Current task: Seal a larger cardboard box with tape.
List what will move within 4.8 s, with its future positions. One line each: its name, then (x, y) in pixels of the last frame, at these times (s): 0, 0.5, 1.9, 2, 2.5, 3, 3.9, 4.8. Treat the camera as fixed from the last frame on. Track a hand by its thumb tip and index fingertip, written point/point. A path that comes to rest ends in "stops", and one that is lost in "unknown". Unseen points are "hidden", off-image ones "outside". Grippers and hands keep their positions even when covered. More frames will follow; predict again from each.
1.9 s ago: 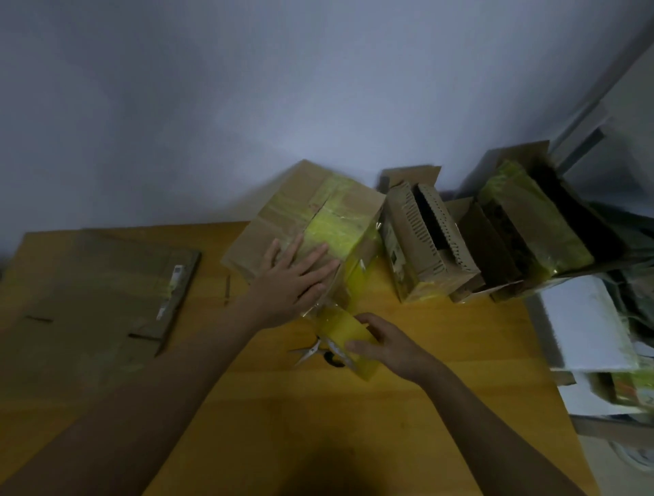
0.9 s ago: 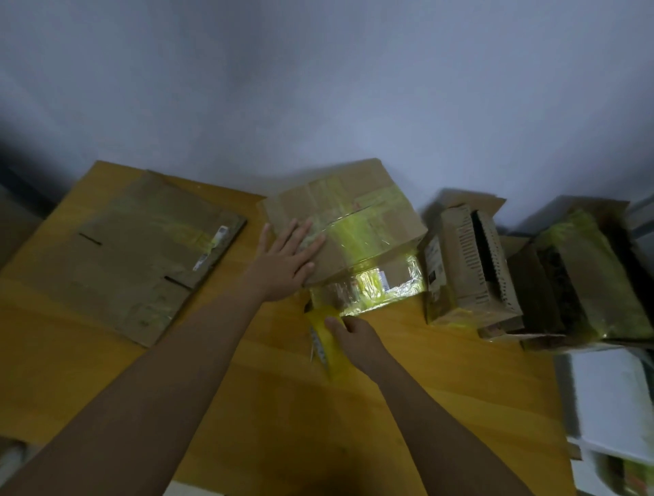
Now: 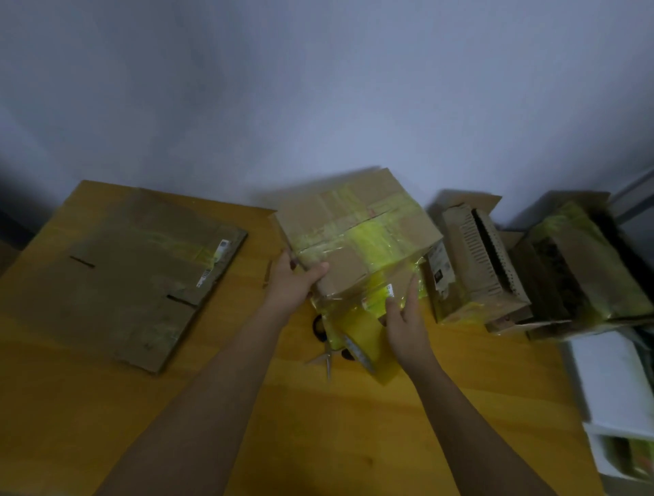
larger cardboard box with yellow tape: (358, 240) (359, 235) (402, 263) (402, 265) (396, 277) (397, 269) (390, 247) (382, 224)
roll of yellow tape: (366, 343) (387, 308) (337, 337) (337, 341) (329, 357) (313, 356) (300, 335) (303, 309)
left hand: (329, 259)/(301, 247) (332, 254)/(310, 244) (349, 243)/(330, 233) (339, 245)/(327, 236) (334, 344)/(341, 354) (316, 338)/(320, 349) (299, 320)/(302, 336) (301, 292)/(300, 308)
right hand: (386, 296)/(415, 270) (410, 242)/(442, 235) (344, 330)/(372, 294) (347, 336)/(372, 298) (346, 343)/(361, 304) (333, 279)/(339, 239) (362, 275)/(331, 231) (351, 351)/(326, 315)

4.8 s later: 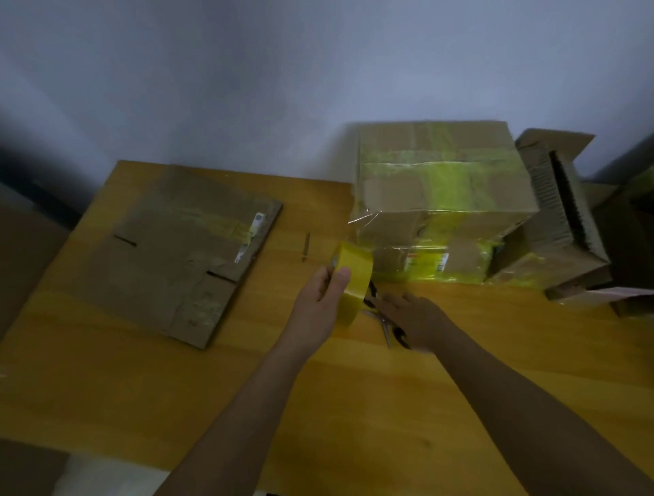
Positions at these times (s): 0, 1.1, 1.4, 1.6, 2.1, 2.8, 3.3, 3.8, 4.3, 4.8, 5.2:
roll of yellow tape: (350, 283) (368, 284) (365, 274) (363, 273) (355, 289) (344, 306) (341, 303) (338, 316) (337, 323) (328, 328) (356, 370)
black-handled scissors: (386, 320) (413, 176) (381, 181) (379, 178) (374, 172) (419, 240) (397, 253) (395, 254) (402, 253) (404, 271) (404, 309)
left hand: (348, 265)/(346, 283) (368, 255)/(374, 272) (358, 261)/(365, 279) (357, 252)/(361, 264) (352, 261)/(356, 272) (340, 273)/(339, 282) (333, 278)/(321, 277) (334, 291)/(335, 286) (338, 291)/(333, 258) (328, 301)/(341, 297) (390, 328)/(405, 323)
right hand: (400, 328)/(371, 290) (397, 212)/(414, 192) (380, 213)/(385, 182) (384, 205)/(383, 176) (377, 194)/(377, 169) (403, 262)/(441, 250) (387, 267)/(417, 267) (377, 266)/(417, 264) (391, 272)/(428, 258) (413, 282)/(432, 263) (413, 302)/(398, 305)

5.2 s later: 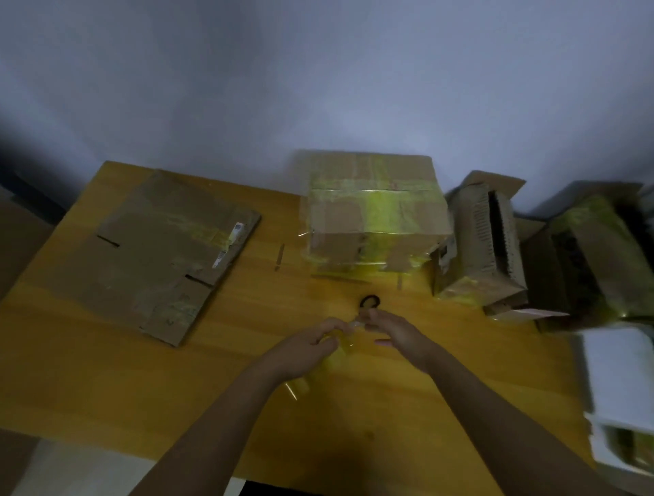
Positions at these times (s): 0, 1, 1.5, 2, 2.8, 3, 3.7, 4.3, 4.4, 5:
larger cardboard box with yellow tape: (376, 213) (376, 213) (376, 213) (376, 213) (358, 213) (345, 214) (356, 218) (351, 218) (349, 215) (300, 270)
roll of yellow tape: (312, 370) (367, 373) (369, 367) (374, 372) stops
left hand: (341, 336)/(355, 332) (423, 374)/(425, 348) (403, 393)/(403, 359) (368, 323)/(369, 305) (305, 170)/(310, 169) (301, 209)/(296, 200) (309, 212)/(306, 210) (272, 230)/(285, 245) (272, 222)/(288, 229) (265, 185)/(280, 200)
right hand: (365, 313)/(355, 315) (434, 381)/(433, 386) (423, 393)/(421, 400) (427, 332)/(434, 339) (352, 229)/(383, 222) (379, 238)/(390, 230) (385, 278)/(385, 272) (388, 264)/(383, 256) (382, 258)/(382, 250) (366, 233)/(359, 229)

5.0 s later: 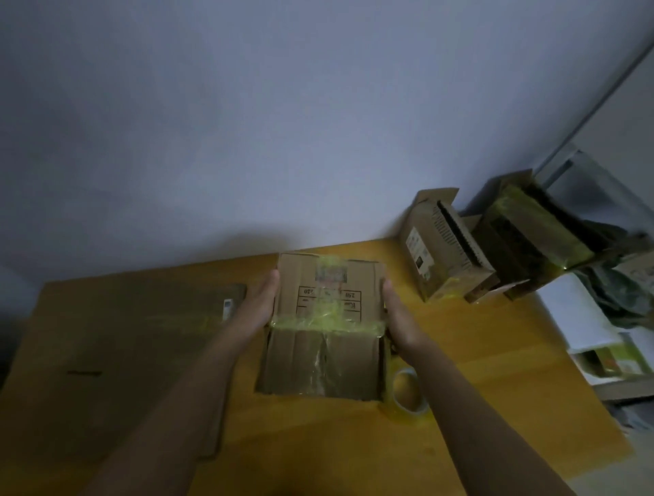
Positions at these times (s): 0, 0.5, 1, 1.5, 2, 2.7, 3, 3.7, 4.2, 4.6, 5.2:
larger cardboard box with yellow tape: (325, 325) (327, 323) (326, 325) (319, 329) (325, 327) (326, 323) (323, 327) (329, 326) (318, 313) (318, 314) (543, 332)
left hand: (276, 261)/(279, 268) (284, 262)/(299, 247) (288, 262)/(308, 244) (297, 258)/(304, 234) (324, 277)/(314, 248) (314, 265)/(275, 246) (295, 246)/(310, 267) (336, 265)/(324, 237) (278, 306)/(251, 299) (271, 273)/(268, 244) (588, 296)/(579, 259)
right hand: (380, 274)/(363, 271) (372, 265)/(367, 244) (369, 265)/(352, 252) (326, 283)/(321, 250) (341, 294)/(331, 272) (378, 259)/(376, 242) (365, 251)/(352, 265) (350, 249)/(355, 270) (361, 270)/(369, 268) (387, 320)/(400, 267) outside

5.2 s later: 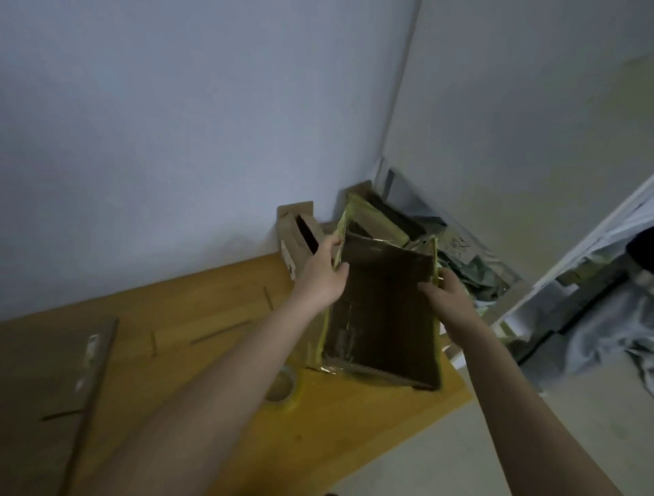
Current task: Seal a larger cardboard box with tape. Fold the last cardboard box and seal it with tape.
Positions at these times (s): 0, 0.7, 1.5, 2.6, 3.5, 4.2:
larger cardboard box with yellow tape: (380, 307) (387, 319) stops
foldable cardboard box with white labels: (46, 404) (46, 404) (46, 404) (83, 380) (61, 340) outside
left hand: (345, 259)/(341, 233) (344, 288)/(347, 285) outside outside outside outside
right hand: (420, 284)/(424, 272) (378, 277)/(372, 266) (55, 431)/(78, 406) (126, 357)/(149, 353) outside (4, 335)/(13, 326)

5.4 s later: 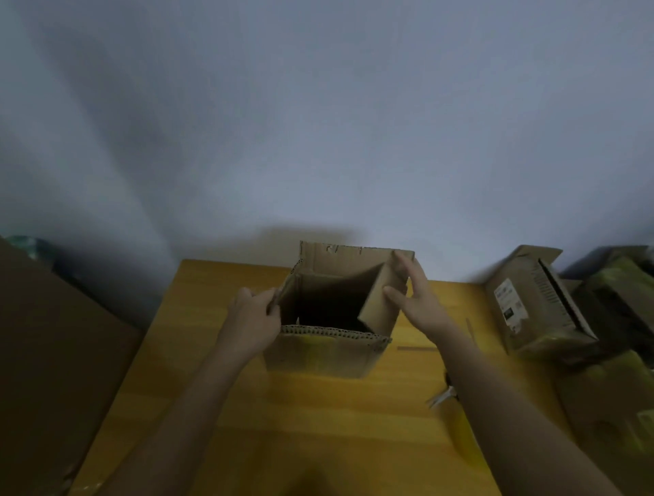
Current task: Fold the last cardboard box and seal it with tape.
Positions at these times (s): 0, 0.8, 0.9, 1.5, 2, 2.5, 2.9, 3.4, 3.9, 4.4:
roll of yellow tape: (465, 435) (465, 435) (465, 435) (465, 435) (465, 435) (496, 438) (508, 433) (503, 459) (507, 473) (569, 495)
foldable cardboard box with white labels: (335, 312) (338, 331) (340, 329) (377, 332) (387, 340) (393, 336) (392, 341) stops
left hand: (278, 297)/(279, 285) (311, 317)/(287, 269) (313, 316)/(286, 262) (338, 294)/(329, 297) (351, 319)/(388, 293) (399, 322)/(391, 296) (389, 333)/(400, 300) (412, 325)/(404, 295) (518, 383)/(530, 372) (581, 431)/(570, 436)
right hand: (386, 288)/(390, 255) (387, 348)/(395, 320) (386, 337)/(395, 309) (433, 324)/(430, 305) (478, 363)/(473, 348) (474, 467)/(473, 430) (499, 455)/(494, 419) (515, 471)/(520, 457) (526, 478)/(536, 469) (582, 488)/(567, 455)

